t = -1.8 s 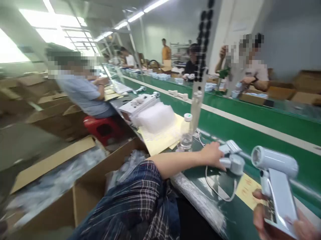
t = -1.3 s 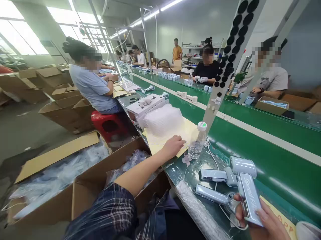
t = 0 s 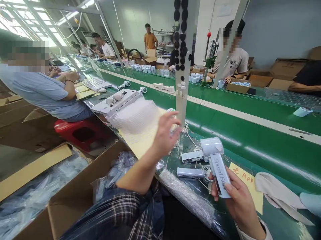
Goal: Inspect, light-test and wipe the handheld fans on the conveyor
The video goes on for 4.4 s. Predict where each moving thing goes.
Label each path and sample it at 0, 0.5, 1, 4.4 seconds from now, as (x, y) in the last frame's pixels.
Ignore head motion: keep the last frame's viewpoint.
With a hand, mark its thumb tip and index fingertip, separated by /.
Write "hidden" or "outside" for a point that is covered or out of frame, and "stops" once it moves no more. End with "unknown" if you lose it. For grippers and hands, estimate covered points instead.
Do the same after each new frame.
light blue handheld fan: (217, 165) (219, 168) (220, 165) (91, 227)
bubble wrap bag: hidden (125, 118) (179, 143) outside
left hand: (178, 126)/(179, 125) (128, 121)/(127, 117) (181, 135)/(174, 138) (96, 210)/(104, 192)
right hand: (224, 179)/(213, 166) (229, 187)/(213, 175) (228, 180)/(215, 170) (116, 180)/(134, 152)

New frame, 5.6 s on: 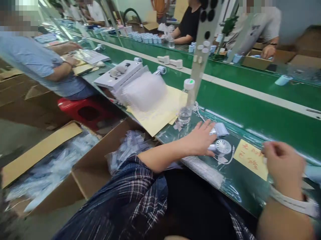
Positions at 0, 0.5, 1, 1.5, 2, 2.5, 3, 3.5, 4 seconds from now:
light blue handheld fan: (219, 147) (218, 147) (217, 142) (238, 118) (221, 113) (221, 115) (224, 116) (220, 113) (225, 117)
light blue handheld fan: (218, 130) (218, 132) (217, 130) (257, 112) (233, 115) (233, 116) (234, 115) (230, 116) (236, 115)
white charging cable: (227, 162) (224, 161) (219, 159) (219, 156) (214, 140) (214, 144) (210, 147) (215, 148) (215, 153)
left hand: (211, 156)/(212, 141) (208, 151)/(209, 143) (211, 148)/(210, 138) (241, 125)/(238, 127) (209, 103)/(222, 122) (210, 106)/(223, 124) (216, 113)/(226, 127) (206, 102)/(221, 121) (211, 113)/(226, 129)
right hand: (265, 144)/(253, 147) (233, 155)/(233, 157) (231, 151)/(232, 153) (228, 146)/(227, 145) (216, 141)/(214, 154) (222, 144)/(216, 153) (223, 141)/(218, 152) (225, 142)/(219, 150) (228, 143)/(222, 153)

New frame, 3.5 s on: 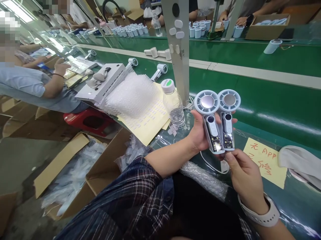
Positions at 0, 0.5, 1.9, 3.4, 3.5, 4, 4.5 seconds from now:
light blue handheld fan: (211, 121) (217, 128) (239, 146) (238, 147) (238, 148) hidden hidden
light blue handheld fan: (228, 118) (235, 119) hidden hidden hidden hidden hidden
white charging cable: (210, 166) (210, 169) (207, 123) stops
left hand: (192, 107)/(218, 125) (198, 124)/(224, 135) (252, 146)/(241, 157) (246, 147)/(242, 156) (244, 146)/(238, 156) unknown
right hand: (224, 152)/(219, 158) (229, 151)/(224, 161) (242, 154)/(256, 161) (238, 155)/(256, 162) (237, 155)/(255, 163) (240, 152)/(240, 156) (277, 158)/(274, 164)

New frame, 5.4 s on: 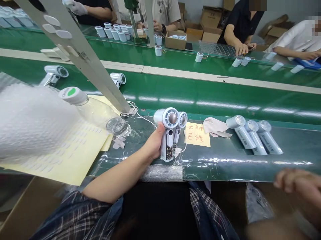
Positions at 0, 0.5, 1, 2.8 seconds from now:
light blue handheld fan: (179, 129) (183, 136) (184, 121) (175, 113)
white wiping cloth: (216, 127) (208, 126) hidden (158, 173)
left hand: (158, 120)/(176, 125) (152, 125)/(178, 142) (167, 137)/(184, 140) (170, 152)/(176, 126)

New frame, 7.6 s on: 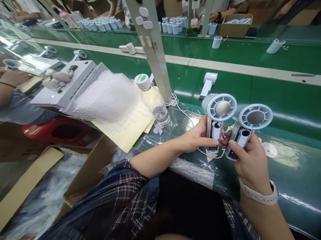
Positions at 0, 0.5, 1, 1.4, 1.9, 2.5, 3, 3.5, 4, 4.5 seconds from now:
light blue handheld fan: (217, 121) (216, 119) (217, 120) (215, 119) (218, 122) (213, 121) (216, 121) (218, 123) (225, 124) (229, 128)
light blue handheld fan: (247, 129) (247, 128) (253, 128) (249, 132) (251, 131) (249, 132) (246, 129) (248, 130) (257, 135) (258, 140)
left hand: (224, 145)/(217, 124) (223, 141)/(218, 126) (222, 140)/(215, 124) (223, 131)/(214, 123) (224, 134)/(215, 125) (220, 124)/(209, 118) (210, 120)/(206, 119) (212, 123)/(206, 121) (216, 124)/(210, 121) (219, 135)/(218, 126)
right hand: (229, 139)/(233, 132) (235, 141)/(233, 131) (237, 141)/(239, 131) (239, 140)/(236, 134) (246, 138)/(237, 133) (250, 138)/(236, 128) (247, 143)/(234, 130) (243, 145)/(230, 134) (255, 143)/(242, 134) (262, 143)/(246, 136)

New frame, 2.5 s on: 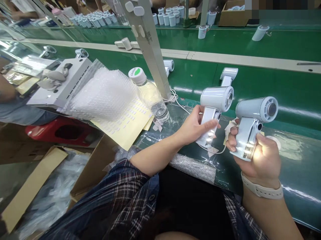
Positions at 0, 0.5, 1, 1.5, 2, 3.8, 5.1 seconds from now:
light blue handheld fan: (213, 115) (216, 115) (218, 116) (225, 118) (230, 121) (184, 126) (184, 126)
light blue handheld fan: (252, 125) (248, 123) (251, 124) (260, 129) (261, 133) (241, 132) (216, 139)
left hand: (220, 118)/(209, 113) (210, 114)/(206, 114) (212, 117)/(207, 115) (217, 118)/(211, 116) (219, 130)/(218, 121) (167, 153)/(174, 147) (206, 117)/(201, 110)
right hand: (252, 132)/(238, 122) (250, 137)/(235, 124) (245, 139)/(232, 129) (258, 137)/(244, 128) (266, 136)/(248, 130) (244, 134)/(254, 134) (212, 140)/(213, 136)

